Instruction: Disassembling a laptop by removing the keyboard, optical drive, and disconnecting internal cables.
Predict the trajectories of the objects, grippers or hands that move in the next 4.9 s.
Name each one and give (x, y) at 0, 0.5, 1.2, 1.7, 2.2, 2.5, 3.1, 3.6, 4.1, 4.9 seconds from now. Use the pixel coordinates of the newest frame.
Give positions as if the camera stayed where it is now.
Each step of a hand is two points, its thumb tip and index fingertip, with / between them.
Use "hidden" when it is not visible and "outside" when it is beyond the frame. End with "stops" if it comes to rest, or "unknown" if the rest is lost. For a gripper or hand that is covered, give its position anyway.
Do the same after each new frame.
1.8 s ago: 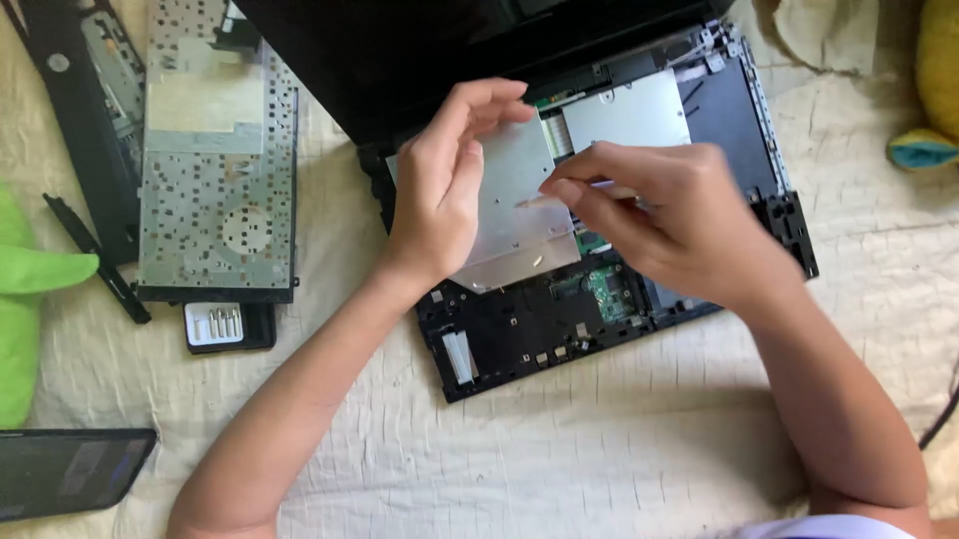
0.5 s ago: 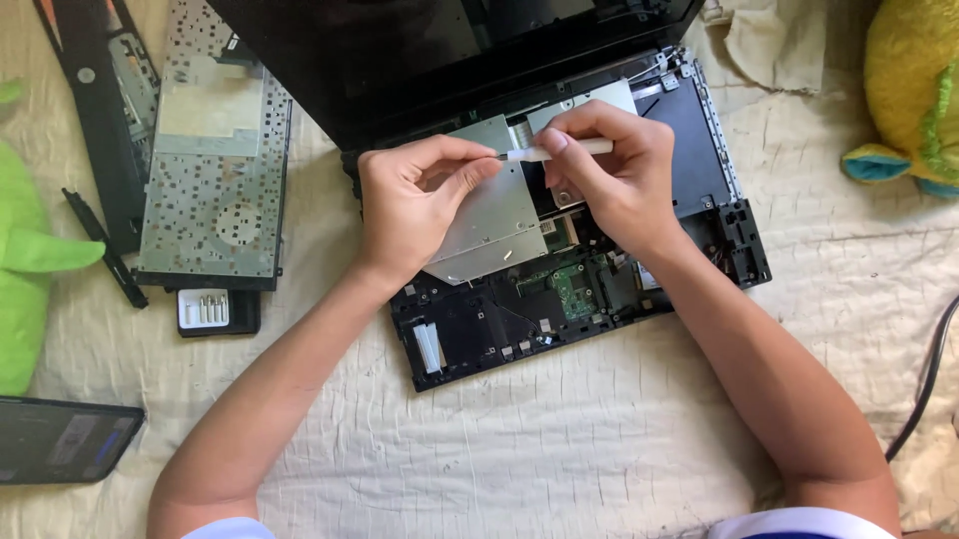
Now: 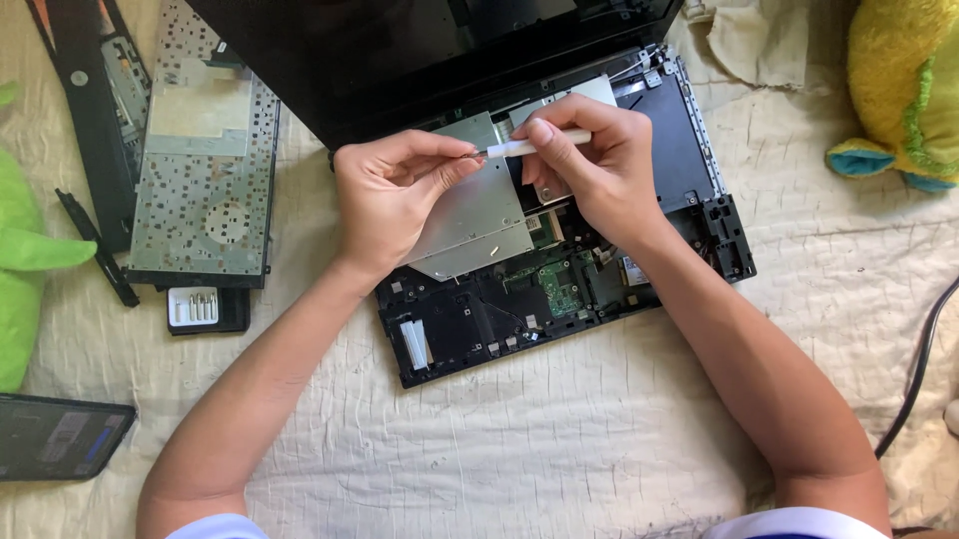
white precision screwdriver: (535, 144) (531, 144) (603, 71) (593, 88) (570, 83) (572, 85) (576, 96) (600, 76) (595, 80) (595, 82)
tiny dark screw: (475, 154) (477, 154) (535, 93) hidden hidden hidden hidden (545, 110) stops
left hand: (480, 167)/(470, 147) (481, 172)/(472, 152) (509, 184)/(511, 166) (541, 276)/(550, 180) (554, 272)/(569, 175) stops
right hand: (530, 127)/(518, 140) (530, 126)/(513, 144) (574, 69)/(592, 71) (556, 97)/(576, 99) (543, 92)/(563, 90) (543, 92)/(564, 92) (553, 98)/(571, 96) (582, 57)/(592, 76) (578, 64)/(589, 85) (577, 67)/(589, 78)

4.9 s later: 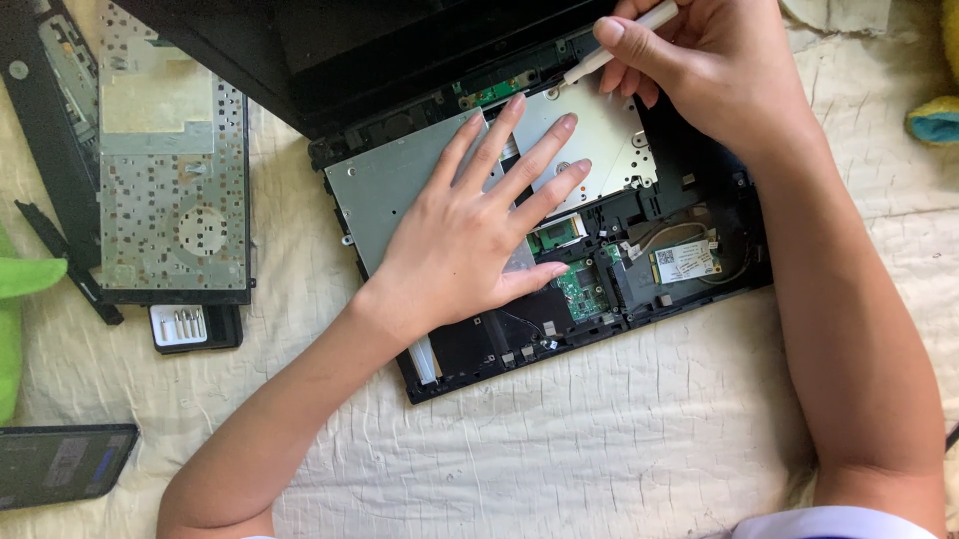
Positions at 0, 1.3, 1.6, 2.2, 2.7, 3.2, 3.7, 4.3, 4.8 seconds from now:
white precision screwdriver: (619, 40) (638, 17) (638, 48) (607, 64) (603, 68) (594, 71) hidden hidden hidden
tiny dark screw: (554, 88) (575, 51) hidden hidden hidden hidden hidden hidden hidden
left hand: (567, 269)/(586, 164) (564, 253)/(587, 160) stops
right hand: (596, 22)/(611, 35) outside/(664, 41) (585, 39)/(623, 63) (564, 61)/(603, 66) (560, 66)/(598, 73) (550, 64)/(596, 76) (555, 18)/(558, 45) (548, 47)/outside (565, 27)/outside

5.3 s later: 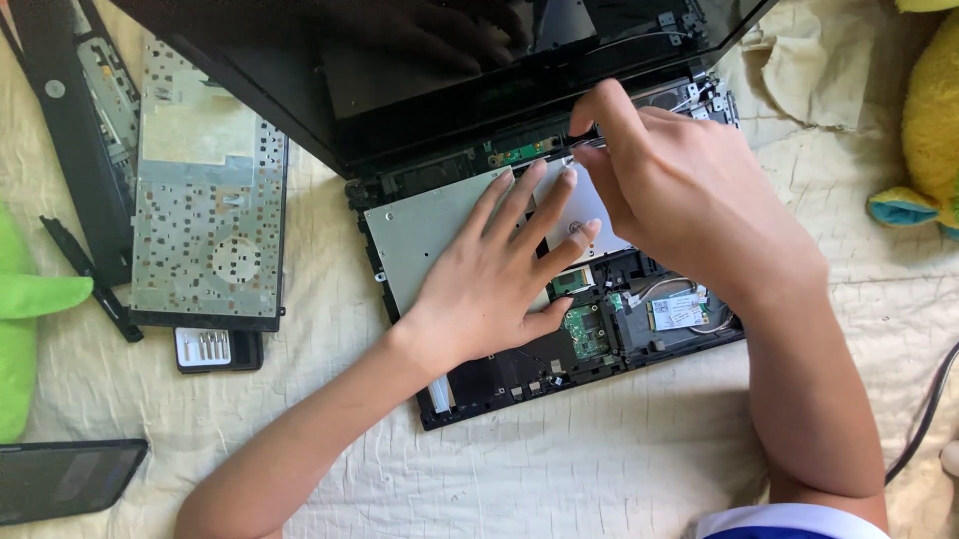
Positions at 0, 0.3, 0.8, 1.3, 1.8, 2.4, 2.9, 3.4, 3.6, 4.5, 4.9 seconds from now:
white precision screwdriver: hidden hidden hidden (610, 120) (593, 137) (594, 141) (577, 152) (586, 148) (591, 146) stops
left hand: (573, 303)/(596, 223) (579, 302)/(589, 230) (585, 164)/(581, 157) (602, 144)/(594, 137) (610, 156)/(606, 140) (608, 165)/(598, 138) (611, 166)/(588, 133) (591, 143)/(587, 142) (588, 138)/(596, 146) (590, 147)/(600, 135) (588, 151)/(604, 145)
right hand: (586, 151)/(595, 128) (576, 136)/(599, 147) (615, 163)/(598, 137) (568, 115)/(613, 96) (586, 129)/(624, 145) (651, 122)/(633, 147) (563, 117)/(640, 153) (565, 118)/(615, 146) (602, 135)/(624, 157) (579, 122)/(620, 136) (575, 133)/(628, 165)

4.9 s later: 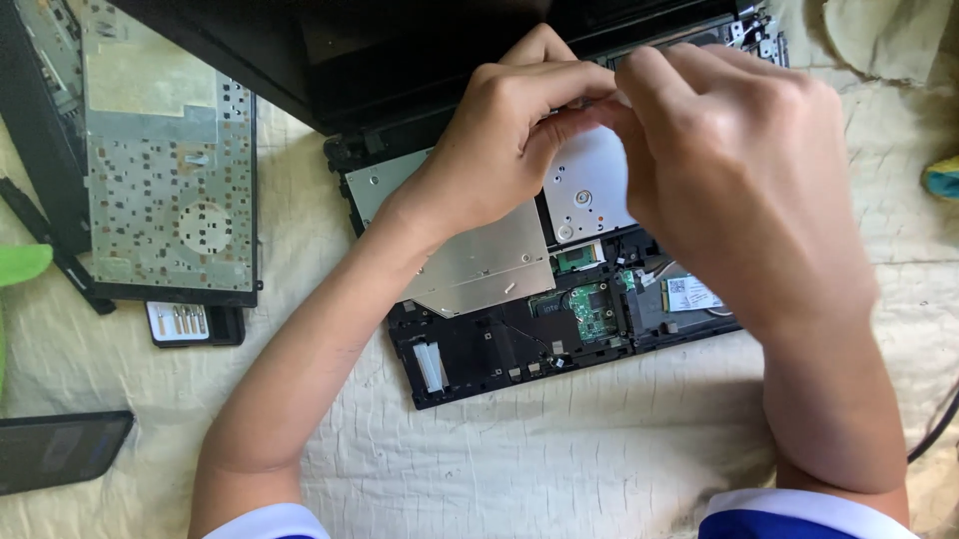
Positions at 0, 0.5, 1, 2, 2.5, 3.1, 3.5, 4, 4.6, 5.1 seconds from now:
left hand: (609, 108)/(630, 100) (614, 106)/(622, 91) (593, 98)/(603, 115) (607, 104)/(615, 112) (603, 102)/(627, 97) (612, 101)/(594, 118) (610, 96)/(628, 103) (603, 94)/(605, 120) (596, 88)/(593, 126) (581, 102)/(592, 131)
right hand: (594, 85)/(658, 127) (623, 61)/(656, 98) (625, 65)/(652, 107) (638, 77)/(652, 97) (636, 68)/(671, 127) (613, 60)/(657, 110) (689, 110)/(657, 109) (652, 129)/(635, 116) (625, 121)/(622, 104) (640, 107)/(626, 115)

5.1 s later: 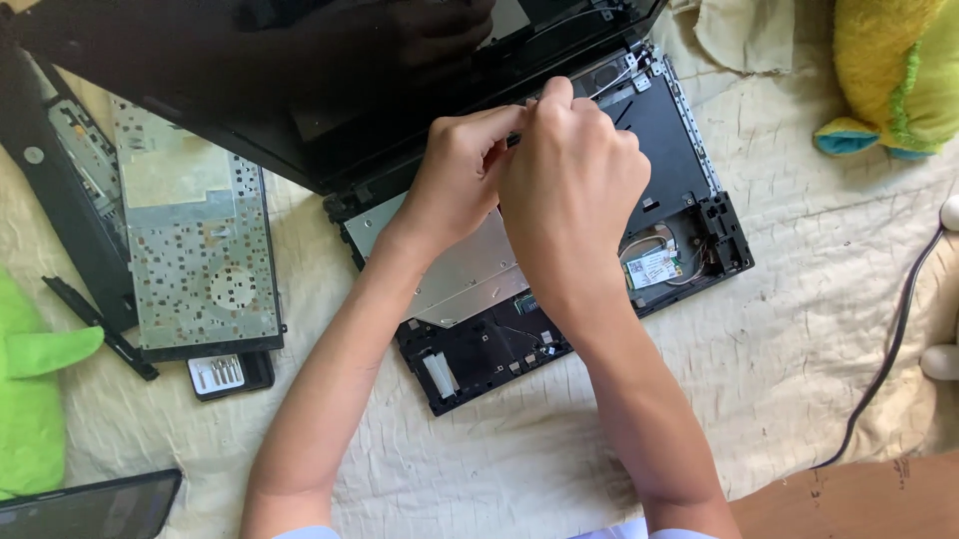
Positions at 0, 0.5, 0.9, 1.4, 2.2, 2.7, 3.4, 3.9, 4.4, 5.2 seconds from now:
white precision screwdriver: hidden (540, 133) hidden hidden (545, 115) (537, 122) (545, 119) (551, 116) hidden hidden
left hand: (518, 137)/(530, 157) (537, 138)/(536, 138) (540, 128)/(547, 115) (532, 127)/(542, 122) (535, 134)/(543, 125) (526, 121)/(546, 119) (541, 139)/(532, 131) (533, 132)/(546, 117) (523, 125)/(542, 121) (525, 126)/(531, 132)
right hand: (563, 133)/(554, 141) (567, 117)/(566, 136) (577, 117)/(581, 138) (573, 127)/(580, 141) (553, 117)/(542, 121) (559, 105)/(594, 139) (545, 94)/(606, 148) (564, 113)/(588, 128) (567, 105)/(574, 134) (562, 96)/(575, 146)

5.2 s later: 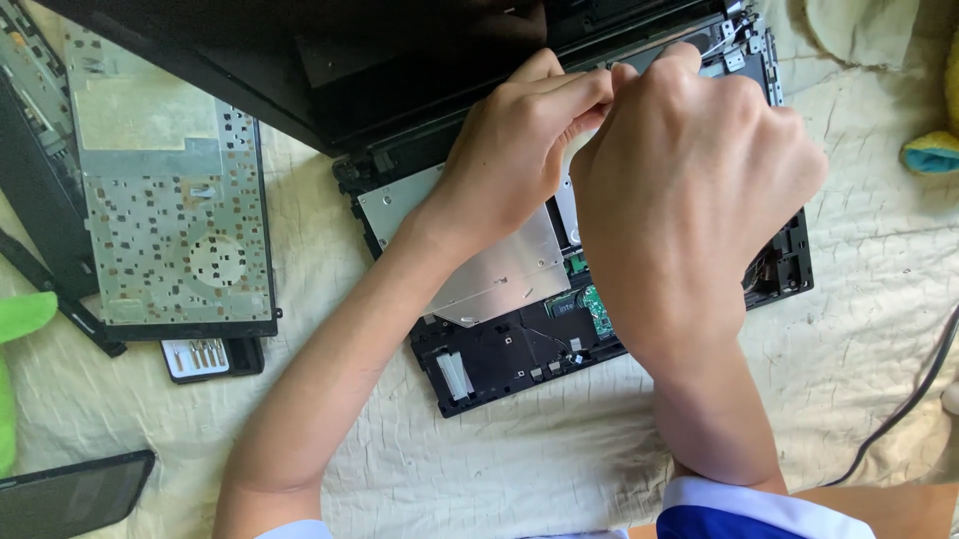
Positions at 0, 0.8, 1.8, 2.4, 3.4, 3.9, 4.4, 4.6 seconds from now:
white precision screwdriver: hidden (646, 109) hidden (657, 92) (682, 87) (697, 84) (635, 95) (617, 99)
left hand: (603, 110)/(610, 118) (616, 122)/(638, 100) (596, 111)/(585, 136) (621, 131)/(627, 127) (564, 128)/(643, 95) (570, 116)/(632, 71) (561, 120)/(620, 96) (535, 129)/(612, 108)
right hand: (654, 75)/(664, 144) (638, 105)/(687, 134) (657, 96)/(683, 150) (655, 99)/(649, 120) unknown

